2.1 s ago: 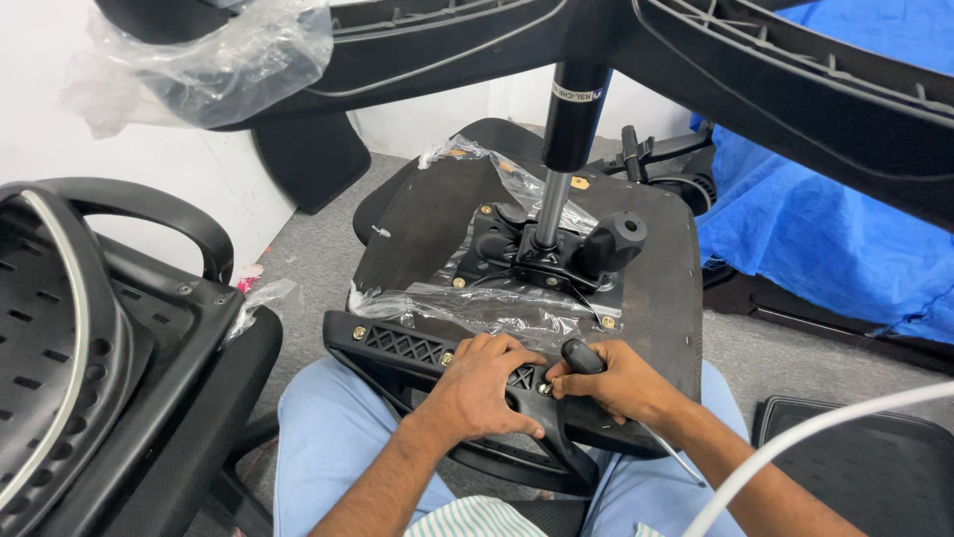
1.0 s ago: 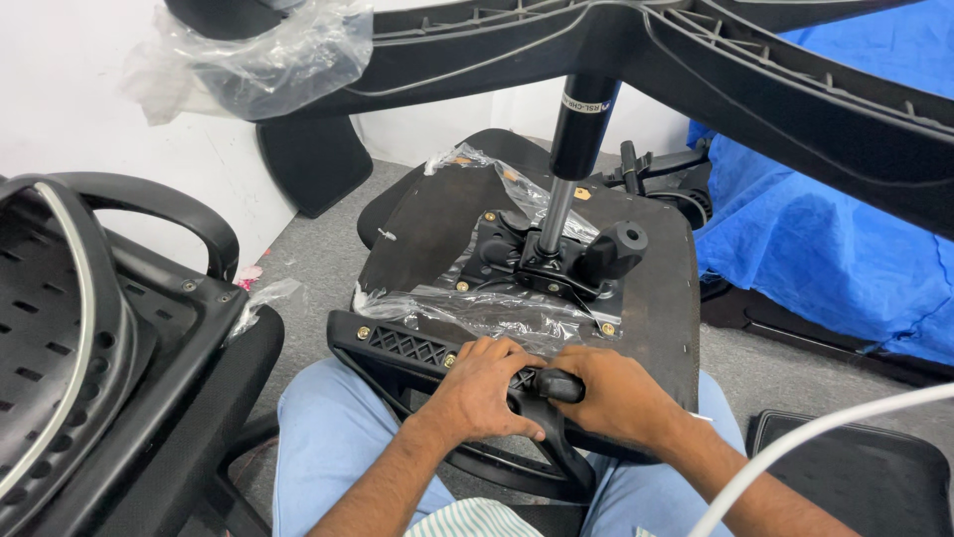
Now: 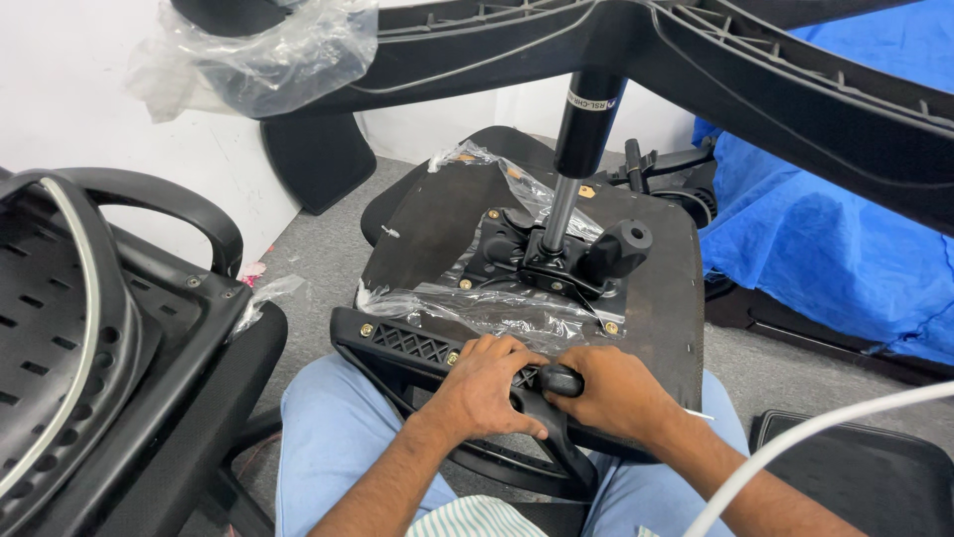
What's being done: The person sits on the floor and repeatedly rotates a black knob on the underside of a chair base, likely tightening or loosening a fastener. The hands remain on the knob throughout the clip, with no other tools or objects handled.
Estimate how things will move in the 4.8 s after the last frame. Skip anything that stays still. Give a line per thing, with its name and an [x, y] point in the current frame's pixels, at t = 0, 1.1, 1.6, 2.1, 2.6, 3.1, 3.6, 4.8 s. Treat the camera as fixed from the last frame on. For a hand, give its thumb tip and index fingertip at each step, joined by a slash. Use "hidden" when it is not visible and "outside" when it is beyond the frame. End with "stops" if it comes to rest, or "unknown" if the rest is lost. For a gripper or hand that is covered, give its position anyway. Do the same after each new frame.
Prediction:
black-handled screwdriver: [563, 382] [579, 356] [594, 303] [609, 305] [629, 307] [609, 342] [589, 348] [585, 356]
brass screw: hidden [549, 392] [553, 392] [551, 387] [550, 382] [548, 377] [562, 351] [563, 370]
left hand: [543, 444]/[541, 362] [550, 420]/[540, 367] [553, 403]/[550, 392] [554, 402]/[551, 391] [554, 398]/[555, 389] [560, 384]/[547, 373] [555, 359]/[558, 341] [538, 360]/[502, 389]
right hand: [554, 399]/[565, 387] [555, 371]/[567, 354] [588, 325]/[589, 247] [610, 322]/[628, 251] [626, 321]/[647, 251] [580, 356]/[586, 340] [561, 369]/[565, 344] [564, 382]/[569, 372]

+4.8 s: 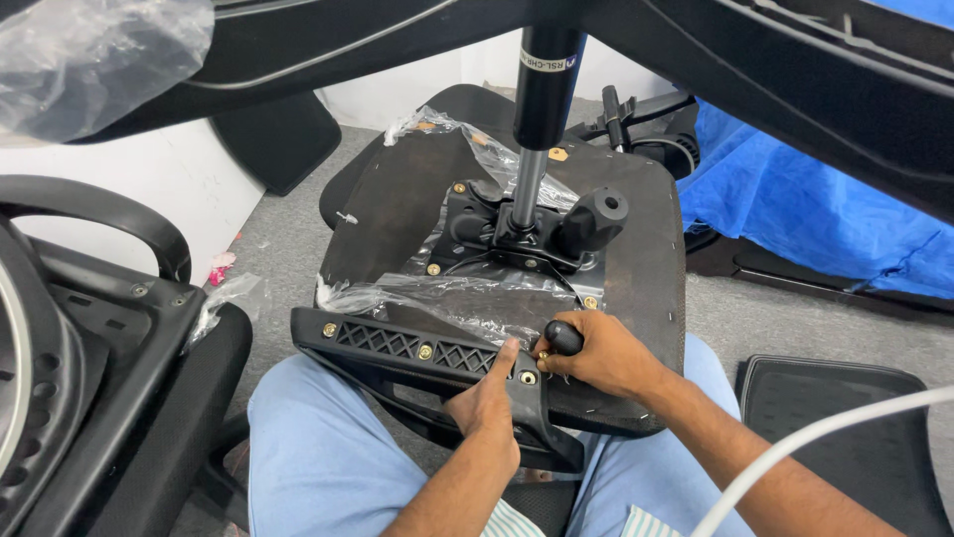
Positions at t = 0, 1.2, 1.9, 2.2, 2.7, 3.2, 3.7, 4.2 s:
black-handled screwdriver: [565, 339] [561, 335] [633, 328] [637, 295] [651, 256] [640, 257] [650, 258] [574, 315]
brass screw: [543, 355] [537, 352] [566, 291] [578, 265] [611, 208] [598, 216] [598, 214] hidden
left hand: [517, 345]/[483, 375] [492, 328]/[483, 370] [492, 325]/[471, 383] [492, 324]/[470, 391] [494, 324]/[476, 384] [489, 324]/[467, 384] [490, 324]/[474, 380] [495, 324]/[472, 389]
right hand: [543, 368]/[549, 356] [538, 368]/[543, 355] [572, 287]/[579, 288] [583, 252]/[586, 254] [608, 209]/[611, 206] [601, 212]/[601, 210] [598, 217]/[602, 215] [550, 331]/[545, 315]

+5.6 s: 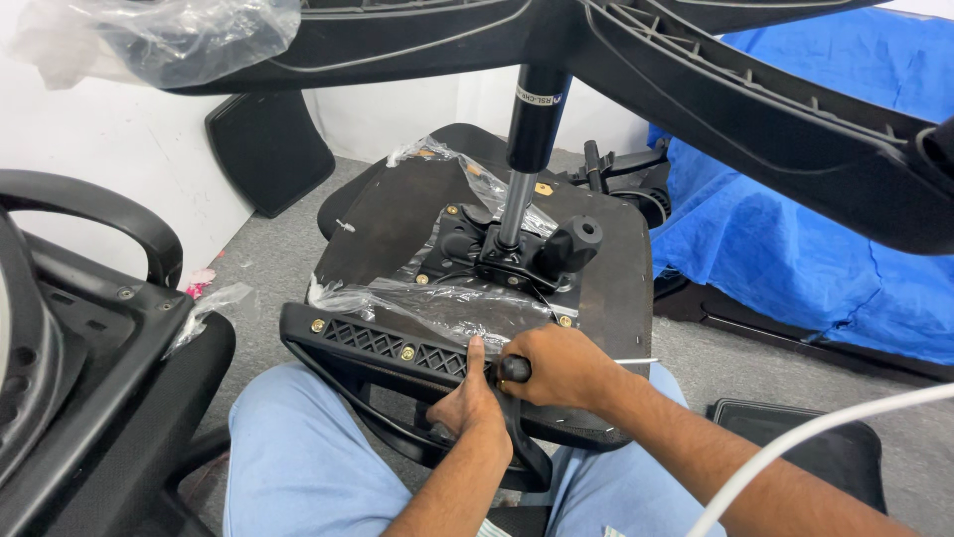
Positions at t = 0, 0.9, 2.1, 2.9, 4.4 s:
black-handled screwdriver: [519, 368] [520, 374] [553, 316] [531, 332] [535, 346]
right hand: [515, 385]/[518, 378] [509, 389]/[513, 381] [564, 325]/[556, 257] [520, 349]/[519, 282] [534, 365]/[539, 310]

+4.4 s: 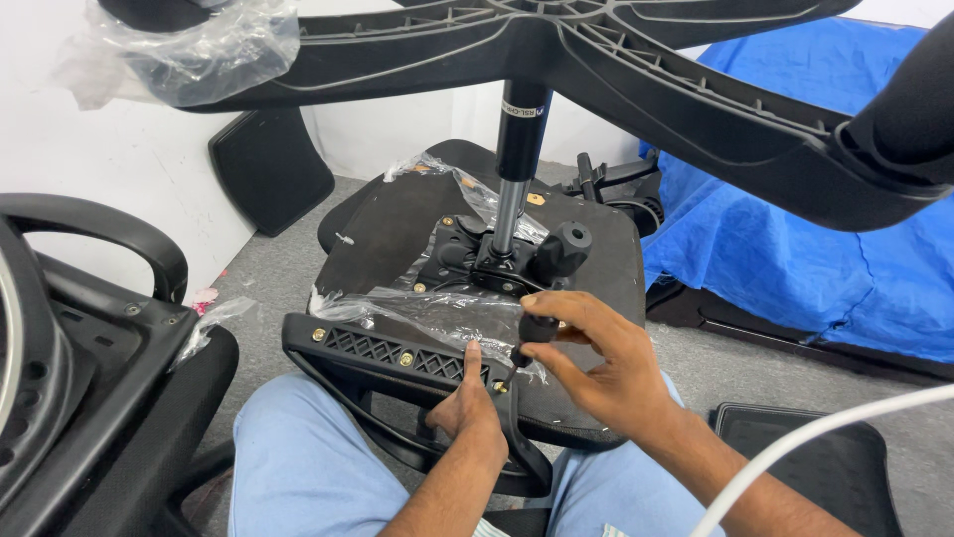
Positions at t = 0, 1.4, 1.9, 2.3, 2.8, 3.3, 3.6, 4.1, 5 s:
right hand: [529, 358]/[531, 305] [536, 372]/[549, 321] [520, 354]/[549, 301] [517, 359]/[543, 308] [521, 354]/[519, 298] [519, 341]/[545, 287] [522, 365]/[514, 306] [519, 361]/[512, 303] [518, 353]/[534, 298]

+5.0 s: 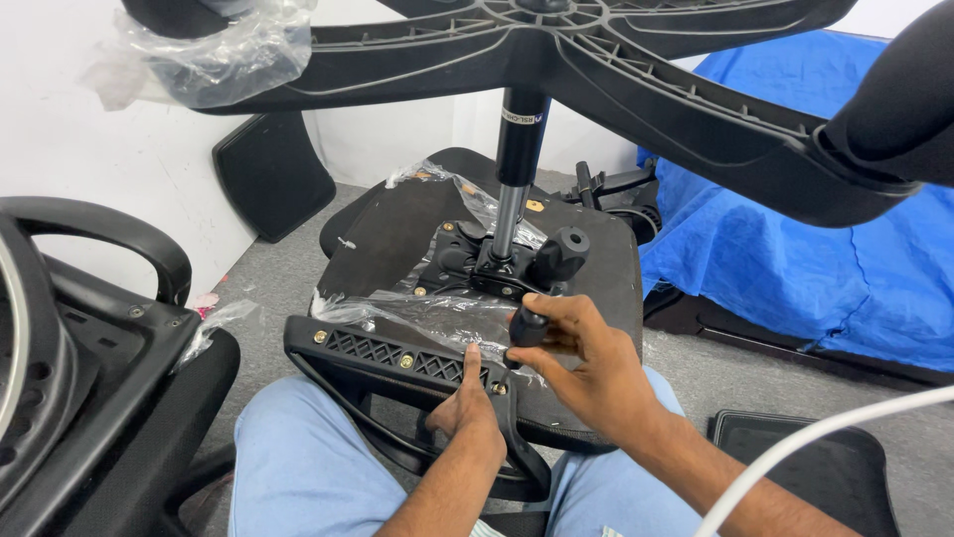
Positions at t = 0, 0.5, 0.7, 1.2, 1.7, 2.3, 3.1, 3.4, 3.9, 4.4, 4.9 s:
left hand: [478, 346]/[448, 413] [482, 343]/[453, 409] [480, 344]/[452, 410] [482, 344]/[452, 412] [482, 345]/[448, 417] [483, 345]/[450, 415] [484, 345]/[448, 417] [482, 346]/[449, 417] [483, 344]/[452, 414] [483, 340]/[454, 412] [496, 354]/[466, 408]
right hand: [518, 356]/[534, 301] [515, 356]/[536, 292] [523, 355]/[517, 302] [509, 360]/[529, 307] [522, 357]/[534, 304] [522, 350]/[531, 286] [525, 349]/[523, 288] [523, 350]/[524, 289] [524, 358]/[528, 296] [524, 350]/[520, 288] [531, 346]/[528, 277]

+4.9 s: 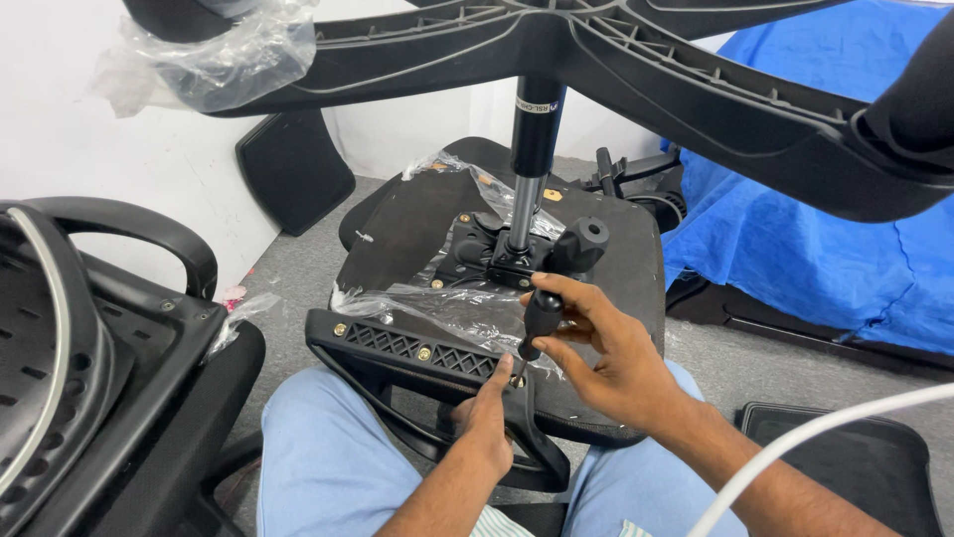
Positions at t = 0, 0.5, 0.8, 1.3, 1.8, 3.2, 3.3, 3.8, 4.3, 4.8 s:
left hand: [508, 355]/[478, 408] [507, 363]/[507, 393] [510, 365]/[503, 395] [509, 365]/[497, 397] [509, 364]/[501, 398] [508, 364]/[514, 390] stops
right hand: [541, 349]/[538, 279] [543, 345]/[539, 282] [543, 341]/[534, 285] [542, 345]/[533, 287] [532, 349]/[524, 294] [520, 351]/[536, 297] [519, 345]/[541, 299] [536, 357]/[536, 301] [522, 347]/[546, 295] [530, 362]/[526, 296]

